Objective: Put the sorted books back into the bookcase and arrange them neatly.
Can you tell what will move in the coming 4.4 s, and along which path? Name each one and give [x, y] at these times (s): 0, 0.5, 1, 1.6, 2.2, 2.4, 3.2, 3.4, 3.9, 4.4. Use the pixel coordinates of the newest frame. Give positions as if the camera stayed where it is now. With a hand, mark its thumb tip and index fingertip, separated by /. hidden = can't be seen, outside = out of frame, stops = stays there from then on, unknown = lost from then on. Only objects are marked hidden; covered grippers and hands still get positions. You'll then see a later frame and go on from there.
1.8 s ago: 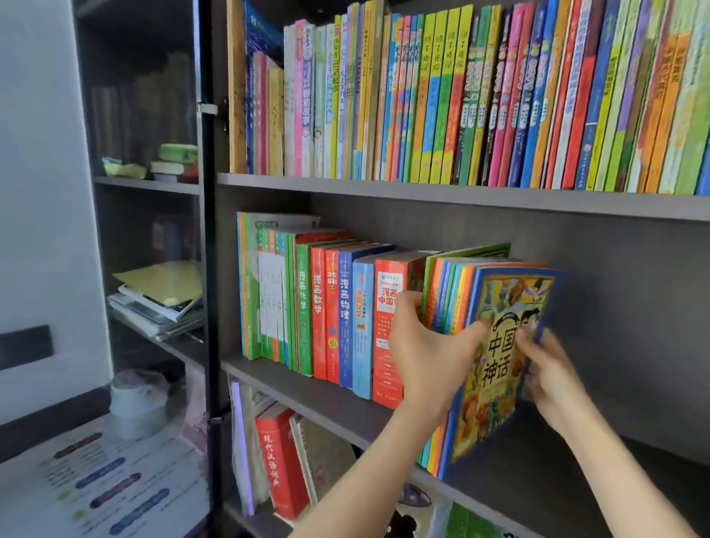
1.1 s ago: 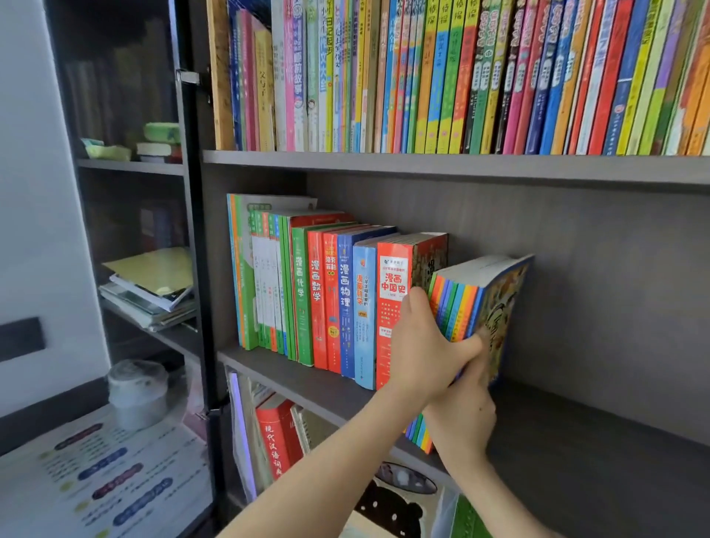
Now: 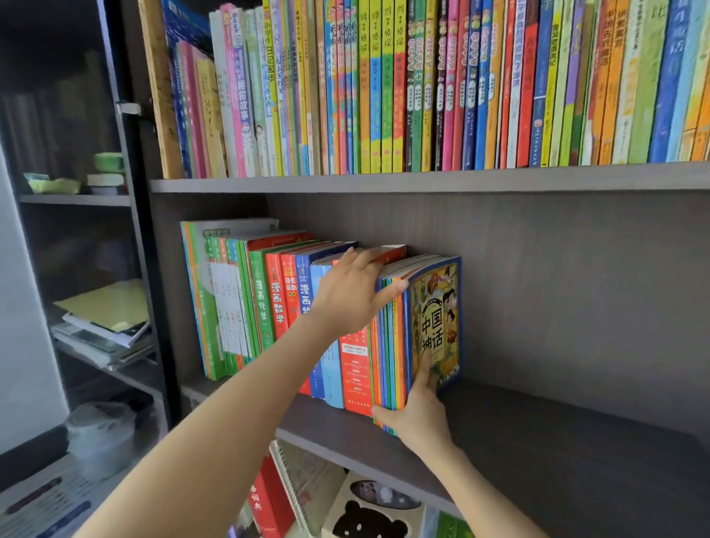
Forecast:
stack of thin Chinese mythology books with rainbow spines: [416, 333] [415, 329] [427, 322] stops
left hand: [403, 281]/[383, 259] [398, 283]/[381, 250] [209, 456]/[196, 423] outside unknown
right hand: [368, 405]/[428, 348] [375, 419]/[430, 355] [373, 423]/[391, 381] outside outside outside outside outside outside outside

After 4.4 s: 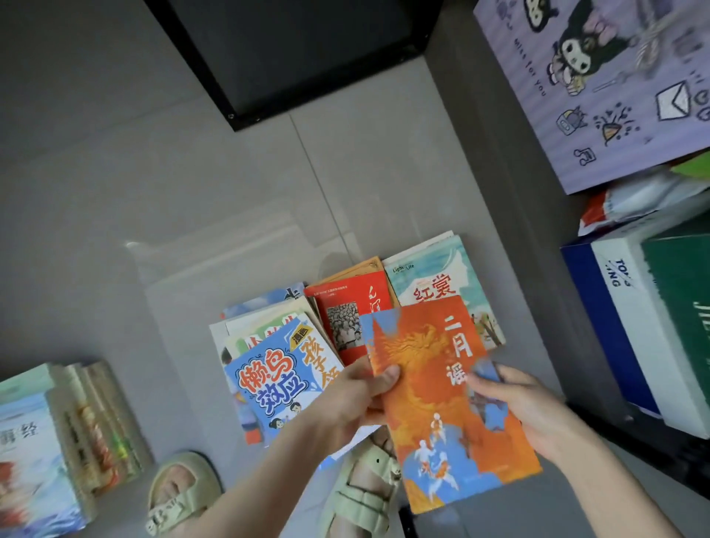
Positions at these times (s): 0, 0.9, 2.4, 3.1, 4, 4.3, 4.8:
orange and blue paperback (二月谣): [447, 402] [317, 353] [275, 394] hidden hidden hidden hidden
bunch of paperbacks with teal 红裳 cover: [442, 283] [441, 302] outside hidden hidden hidden hidden
left hand: [400, 369]/[406, 365] [296, 319]/[297, 318] [269, 309]/[245, 349] unknown
right hand: [457, 381]/[459, 381] [466, 323]/[482, 323] outside unknown

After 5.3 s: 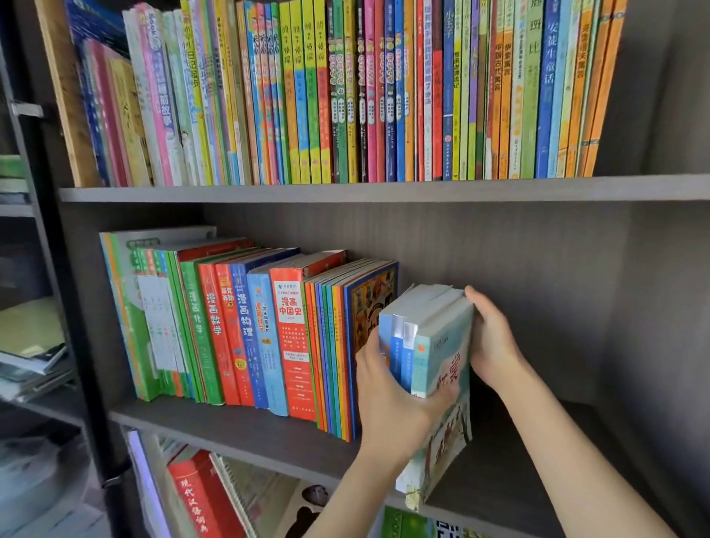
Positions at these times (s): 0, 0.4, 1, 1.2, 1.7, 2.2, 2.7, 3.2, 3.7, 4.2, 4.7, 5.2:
orange and blue paperback (二月谣): [388, 338] [385, 334] [385, 356] [376, 352] [361, 361] [368, 357] [372, 357] [374, 356] [354, 364] [354, 364] hidden hidden
bunch of paperbacks with teal 红裳 cover: [433, 383] [427, 375] [427, 374] [421, 368] [403, 351] [406, 346] [408, 344] [404, 346] [401, 346] [389, 366] hidden hidden
left hand: [462, 389]/[405, 322] [456, 362]/[395, 311] [453, 389]/[390, 348] [429, 381]/[379, 362] [367, 359]/[337, 353] [364, 334]/[368, 278] [369, 327]/[383, 279] [373, 324]/[369, 286] [380, 327]/[371, 282] [152, 439]/[150, 402] unknown
right hand: [462, 288]/[436, 295] [448, 268]/[423, 284] [456, 353]/[470, 332] [417, 411]/[436, 369] [369, 410]/[421, 349] [372, 409]/[418, 346] [375, 406]/[421, 348] [387, 400]/[408, 326] [383, 403]/[413, 333] [289, 424]/[306, 377] outside unknown

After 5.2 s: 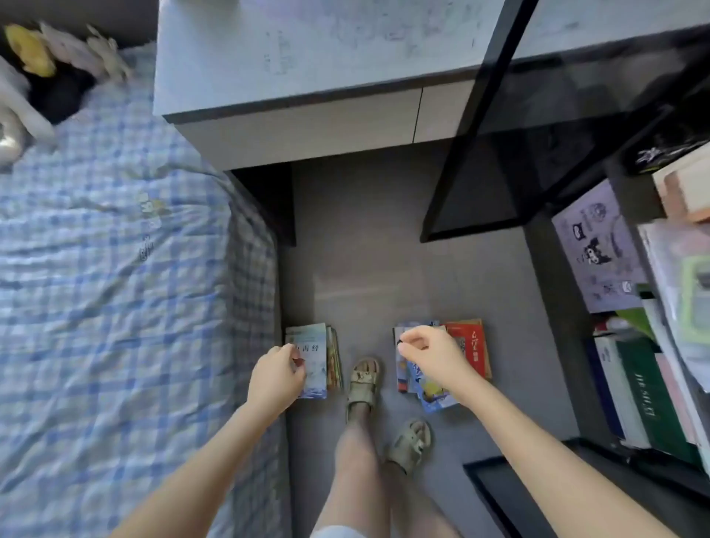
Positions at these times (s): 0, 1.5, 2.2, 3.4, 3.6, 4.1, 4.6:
pair of books with black and orange spines: hidden [393, 338] [396, 344] [349, 308] [347, 246] hidden hidden
bunch of purple-spined and green books: [405, 355] [416, 335] [420, 358] [373, 317] [385, 270] hidden hidden
white paperback with green cover panel: hidden [429, 336] [433, 346] [394, 278] [436, 214] hidden hidden
blue cartoon-cover book: [435, 383] [445, 378] [452, 356] [422, 311] [460, 267] hidden hidden
left hand: [299, 362]/[297, 355] [398, 358]/[400, 357] [413, 353]/[407, 354] [381, 324]/[368, 298] [396, 286]/[380, 244] unknown
right hand: [400, 349]/[399, 344] [395, 375]/[428, 363] [418, 373]/[437, 349] [376, 335]/[409, 293] [389, 304]/[455, 240] unknown

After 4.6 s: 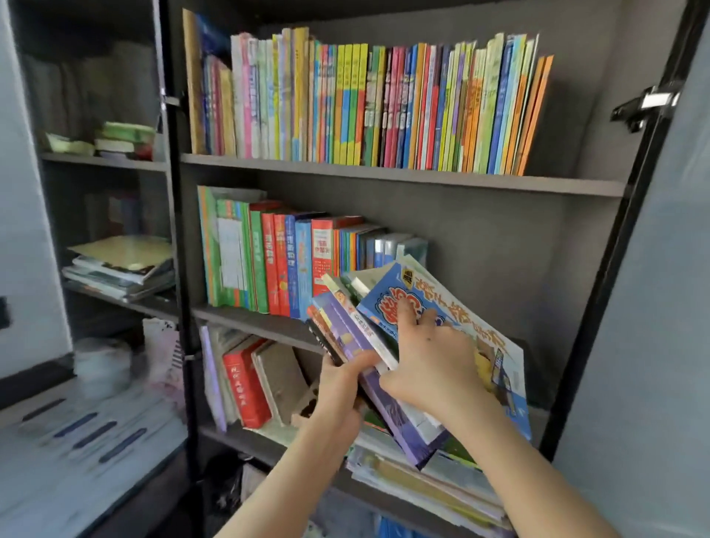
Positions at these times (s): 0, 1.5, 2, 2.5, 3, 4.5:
bunch of paperbacks with teal 红裳 cover: [399, 253] [399, 253] [399, 253] [399, 253] [399, 253] [396, 279]
pair of books with black and orange spines: [325, 338] [413, 382] [435, 317] [474, 310] [478, 315] [479, 295]
bunch of purple-spined and green books: [366, 361] [423, 366] [457, 321] [495, 316] [503, 323] [507, 320]
white paperback with green cover panel: [372, 280] [400, 312] [486, 283] [528, 304] [538, 315] [547, 319]
blue cartoon-cover book: [449, 333] [474, 330] [505, 300] [544, 310] [558, 317] [556, 325]
left hand: [382, 360]/[360, 343] [412, 353]/[409, 359] [456, 311]/[443, 300] [496, 322]/[479, 291] [498, 319]/[480, 298] [382, 298]/[386, 282]
right hand: [377, 367]/[401, 290] [415, 337]/[425, 303] [470, 321]/[505, 302] [498, 337]/[543, 332] [520, 348]/[543, 362] [466, 333]/[478, 329]

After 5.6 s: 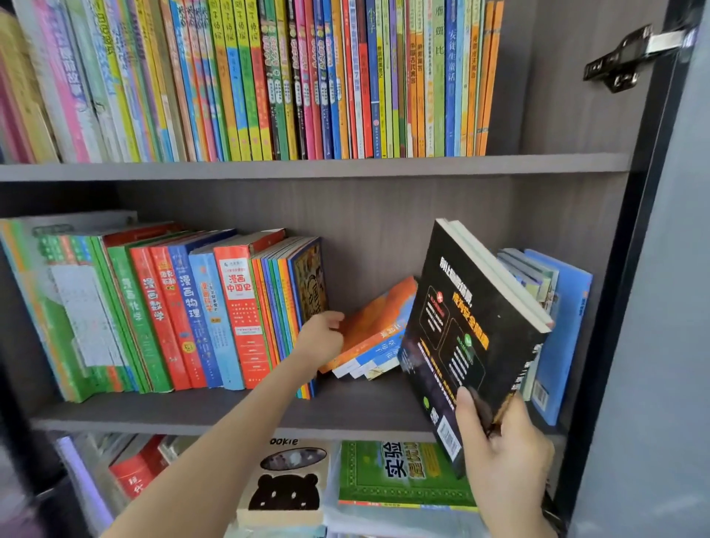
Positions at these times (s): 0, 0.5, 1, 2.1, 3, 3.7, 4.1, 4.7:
orange and blue paperback (二月谣): [372, 322] [372, 322] [372, 321] [342, 310] [322, 311] [324, 322] stops
bunch of paperbacks with teal 红裳 cover: [383, 353] [383, 353] [421, 331] [377, 305] [354, 308] [358, 323] stops
pair of books with black and orange spines: [466, 338] [346, 288] [313, 304] [315, 318] [310, 329] stops
bunch of purple-spined and green books: [526, 277] [526, 277] [526, 277] [526, 277] [526, 277] [418, 340] [421, 320] [383, 311]
left hand: [328, 341]/[340, 312] [307, 300]/[308, 274] [321, 289]/[306, 281] [329, 296]/[309, 318] [306, 325]/[299, 291] [321, 307]/[309, 253] [335, 328]/[314, 301] [327, 298]/[322, 270]
right hand: [456, 394]/[471, 401] [333, 329]/[344, 321] [400, 342]/[420, 347] [345, 300]/[387, 300] [333, 366]/[364, 331] [415, 380]/[451, 330] [421, 353]/[453, 340] [368, 336]/[405, 294]

